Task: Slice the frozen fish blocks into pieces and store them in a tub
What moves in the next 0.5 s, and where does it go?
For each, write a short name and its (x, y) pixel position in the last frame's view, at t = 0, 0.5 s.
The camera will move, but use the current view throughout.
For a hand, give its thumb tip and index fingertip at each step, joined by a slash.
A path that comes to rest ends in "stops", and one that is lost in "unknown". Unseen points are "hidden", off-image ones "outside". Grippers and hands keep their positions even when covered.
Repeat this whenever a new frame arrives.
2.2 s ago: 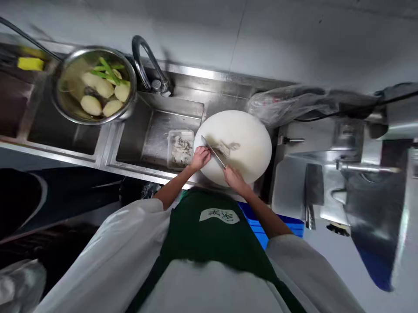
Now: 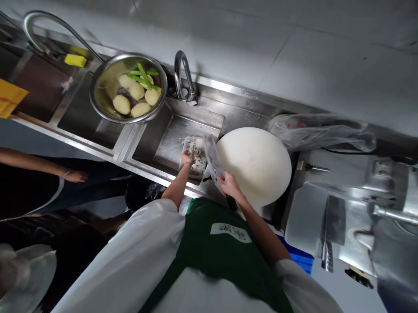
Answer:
cleaver with black handle: (214, 158) (258, 174)
right hand: (218, 178)/(219, 179) (260, 195)/(260, 198)

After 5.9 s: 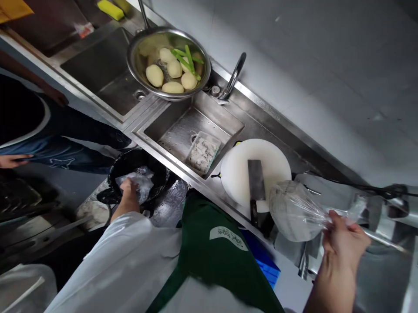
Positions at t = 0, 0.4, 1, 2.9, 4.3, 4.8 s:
clear plastic bag with red print: (299, 211) (294, 205) (287, 190) (318, 198) (291, 196) (295, 191)
right hand: (328, 212)/(337, 222) (331, 196)/(326, 204) (303, 177)/(292, 180) (339, 225)/(338, 237) (284, 186)/(286, 183) (294, 178)/(293, 176)

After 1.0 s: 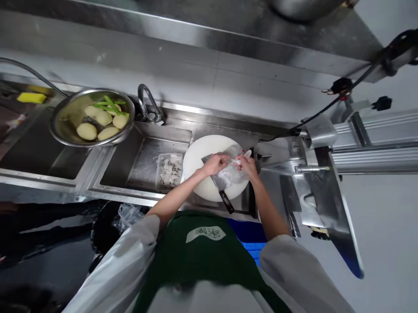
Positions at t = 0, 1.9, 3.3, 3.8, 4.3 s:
clear plastic bag with red print: (232, 170) (243, 165) (238, 173) (239, 167) (245, 145)
left hand: (225, 164)/(229, 162) (228, 144)/(222, 145) (255, 163)/(251, 155) (245, 134)/(243, 137) (240, 120)/(238, 123)
right hand: (238, 152)/(235, 159) (261, 179)/(266, 188) (235, 167)/(240, 163) (236, 157)/(238, 155) (232, 155)/(241, 138)

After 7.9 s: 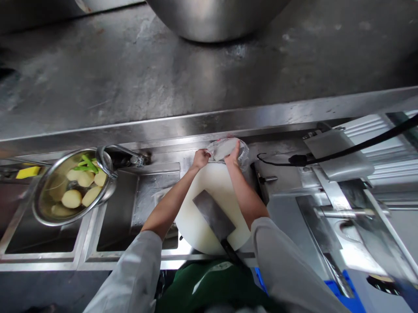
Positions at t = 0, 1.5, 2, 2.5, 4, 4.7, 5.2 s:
cleaver with black handle: (214, 215) (214, 215) (230, 195) (227, 195) (226, 201) stops
layered frozen fish block: hidden (186, 233) (183, 224) (199, 220) (199, 215) (199, 213) (199, 211)

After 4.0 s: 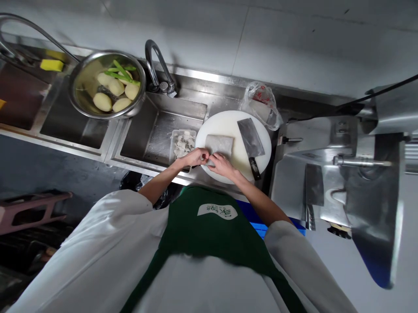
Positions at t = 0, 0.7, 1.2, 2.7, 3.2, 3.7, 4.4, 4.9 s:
thin pale fish sheet: hidden hidden hidden (227, 124) (234, 112) (230, 126) (229, 123) (229, 123)
left hand: (205, 161)/(206, 161) (208, 166)/(209, 164) (211, 161)/(210, 160) (217, 136)/(215, 140) (226, 117)/(224, 118) (228, 124)/(222, 122) (214, 126)/(215, 124) (215, 141)/(215, 140)
right hand: (209, 165)/(208, 160) (214, 166)/(210, 165) (213, 161)/(212, 161) (238, 135)/(235, 135) unknown

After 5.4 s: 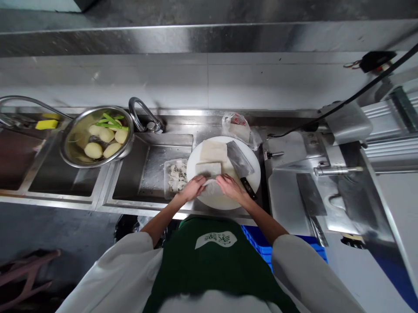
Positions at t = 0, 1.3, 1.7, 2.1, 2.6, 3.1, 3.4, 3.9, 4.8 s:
thin pale fish sheet: (210, 186) hidden (215, 148) (215, 151) (215, 151) (215, 151) (215, 151) hidden hidden
thin pale fish sheet: hidden hidden hidden hidden (209, 171) (209, 190) (206, 196) (214, 148) (214, 151)

